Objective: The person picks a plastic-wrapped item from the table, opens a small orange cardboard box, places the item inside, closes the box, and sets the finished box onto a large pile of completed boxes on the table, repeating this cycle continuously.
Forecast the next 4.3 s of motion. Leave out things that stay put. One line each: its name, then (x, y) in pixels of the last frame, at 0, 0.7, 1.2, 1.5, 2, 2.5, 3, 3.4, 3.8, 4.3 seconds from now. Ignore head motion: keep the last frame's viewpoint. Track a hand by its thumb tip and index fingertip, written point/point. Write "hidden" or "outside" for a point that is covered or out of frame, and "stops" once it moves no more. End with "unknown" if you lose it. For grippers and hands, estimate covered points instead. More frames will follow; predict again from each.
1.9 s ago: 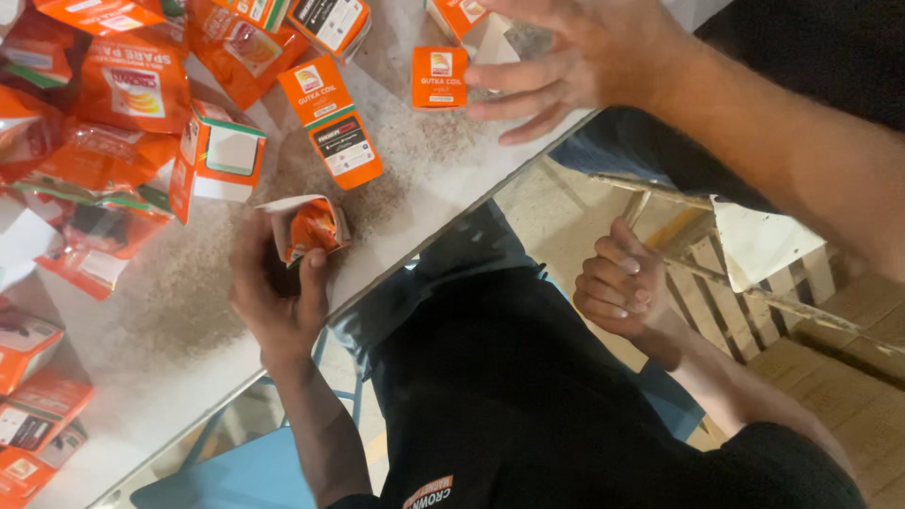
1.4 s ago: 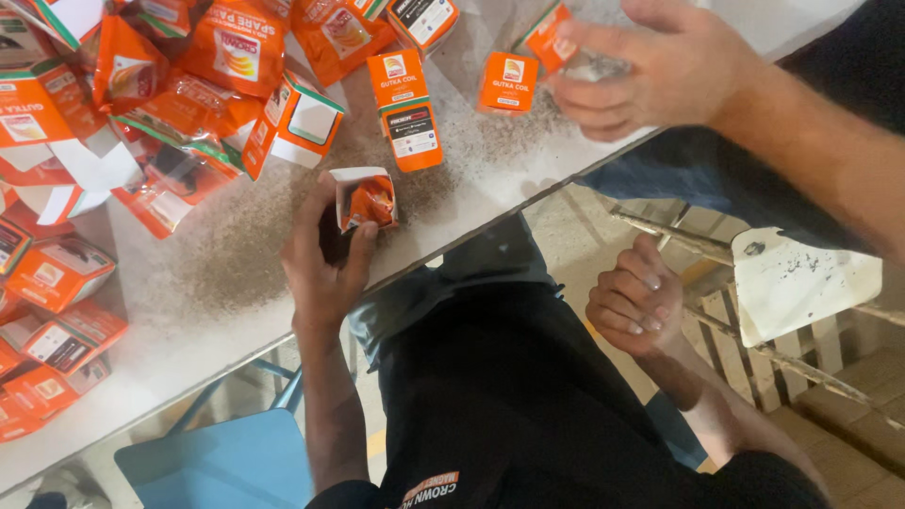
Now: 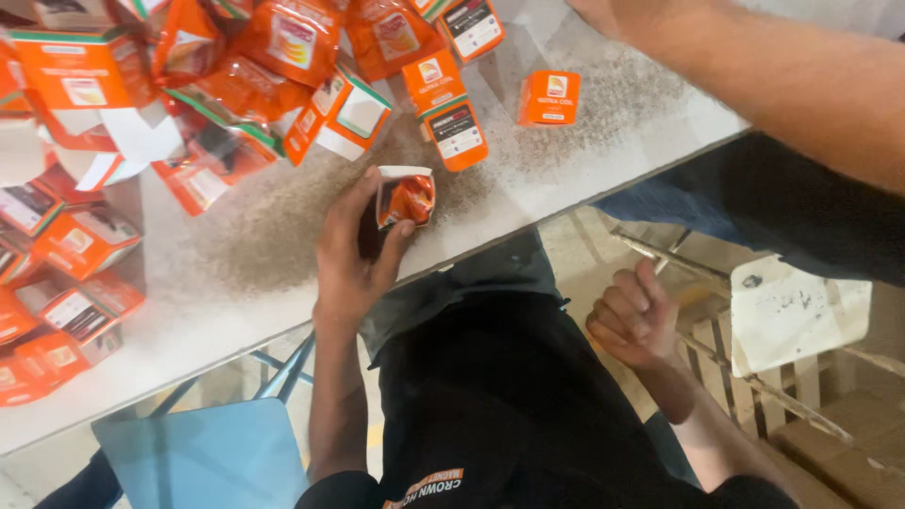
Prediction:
small orange cardboard box: (404, 198) (414, 181) (408, 174) (408, 172) (402, 183) (399, 175) (399, 178) (400, 167) (503, 27) outside
small orange cardboard box: (344, 116) (344, 116) (344, 116) (344, 116) (344, 116) (344, 116) (344, 116) (344, 116) (350, 105) (371, 210)
orange plastic-wrapped item: (409, 201) (417, 181) hidden hidden hidden hidden hidden hidden hidden hidden
left hand: (411, 224)/(372, 177) (415, 205)/(386, 188) (410, 217)/(397, 170) (411, 207)/(400, 170) (398, 220)/(400, 202) (409, 202)/(398, 194) (407, 205)/(393, 192) (398, 228)/(405, 194) (374, 137)/(318, 78) (389, 224)/(346, 176)
right hand: (641, 265)/(634, 310) (490, 268)/(492, 244) (430, 213)/(411, 173) (423, 200)/(411, 176) (434, 201)/(423, 185) (422, 186)/(414, 176) (421, 191)/(410, 178) (424, 202)/(421, 192) (514, 66)/(517, 23) (354, 13)/outside

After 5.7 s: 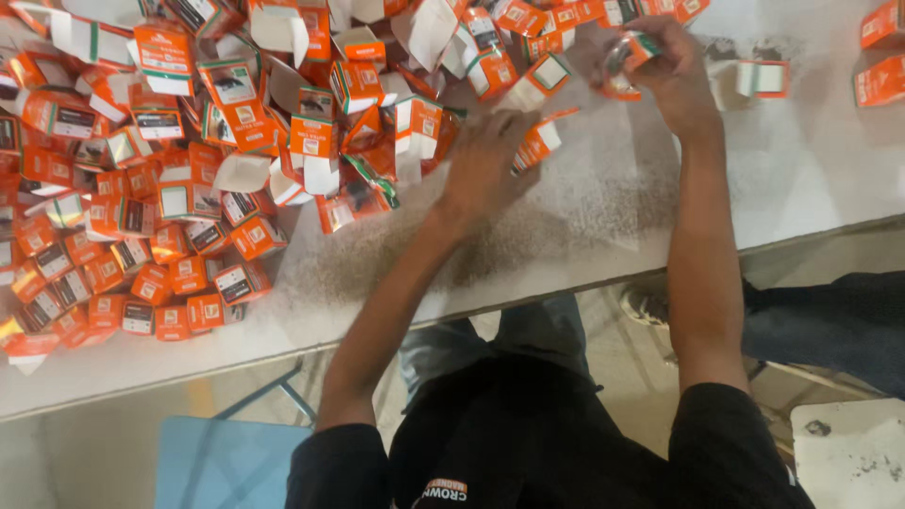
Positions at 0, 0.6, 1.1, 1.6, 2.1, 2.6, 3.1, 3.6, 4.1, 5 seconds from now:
small orange cardboard box: (534, 143) (494, 259) (498, 273) (492, 258) (483, 250) (485, 255) (482, 245) (489, 252) (484, 257) (489, 251)
orange plastic-wrapped item: (626, 64) (517, 279) (505, 270) (498, 262) (484, 255) (489, 261) hidden hidden hidden hidden
left hand: (538, 173)/(536, 120) (496, 294)/(478, 240) (495, 300)/(490, 242) (500, 292)/(487, 236) (500, 279)/(472, 228) (486, 284)/(481, 240) (482, 273)/(480, 241) (481, 271)/(485, 253) (483, 279)/(477, 269) (489, 285)/(485, 272)
right hand: (609, 55)/(612, 8) (530, 287)/(540, 262) (511, 275)/(519, 264) (509, 291)/(511, 244) (488, 245)/(498, 238) (482, 288)/(493, 243) (488, 277)/(486, 241) (497, 267)/(512, 266) (498, 273)/(490, 255) (500, 276)/(500, 264)

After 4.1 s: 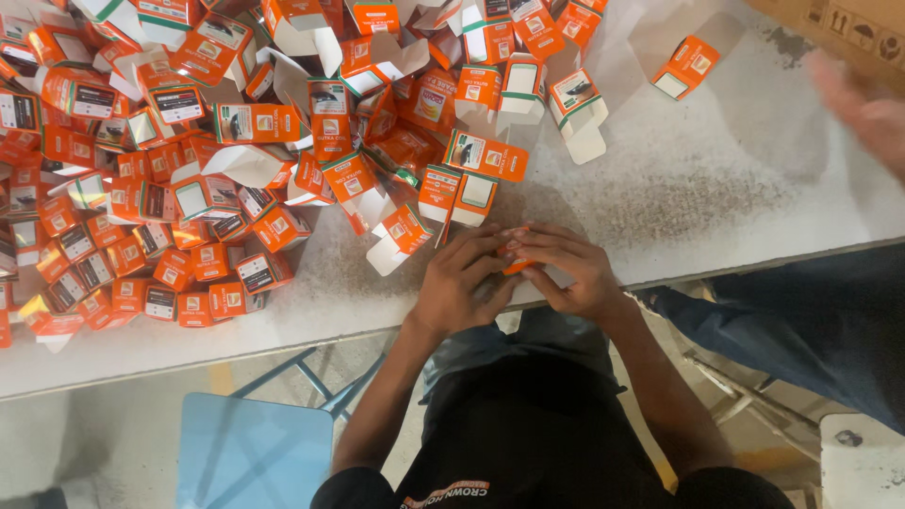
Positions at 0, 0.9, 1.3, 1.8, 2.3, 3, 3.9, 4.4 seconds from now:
small orange cardboard box: (518, 256) (523, 249) (561, 217) (704, 88) stops
small orange cardboard box: (400, 235) (400, 235) (400, 235) (379, 212) (381, 247) (457, 259) (508, 187) (513, 196)
orange plastic-wrapped item: (402, 154) (402, 154) (402, 154) (402, 154) (402, 154) (520, 228) (506, 186) (510, 202)
small orange cardboard box: (486, 157) (486, 157) (486, 157) (486, 157) (646, 73) (646, 85) stops
small orange cardboard box: (474, 198) (474, 198) (474, 198) (474, 198) (592, 127) (607, 124) stops
small orange cardboard box: (438, 192) (438, 192) (438, 192) (438, 192) (566, 92) (583, 91) stops
left hand: (511, 276)/(506, 265) (517, 281)/(514, 268) (469, 289)/(473, 269) (359, 203)/(363, 158) (404, 255)/(387, 234) (468, 286)/(434, 241) (504, 235)/(494, 192) (508, 243)/(499, 198)
right hand: (527, 269)/(519, 250) (529, 272)/(529, 261) (572, 232)/(569, 211) (428, 233)/(396, 220) (475, 162)/(460, 109) (574, 177)/(566, 169) (506, 239)/(512, 190) (541, 226)/(525, 195)

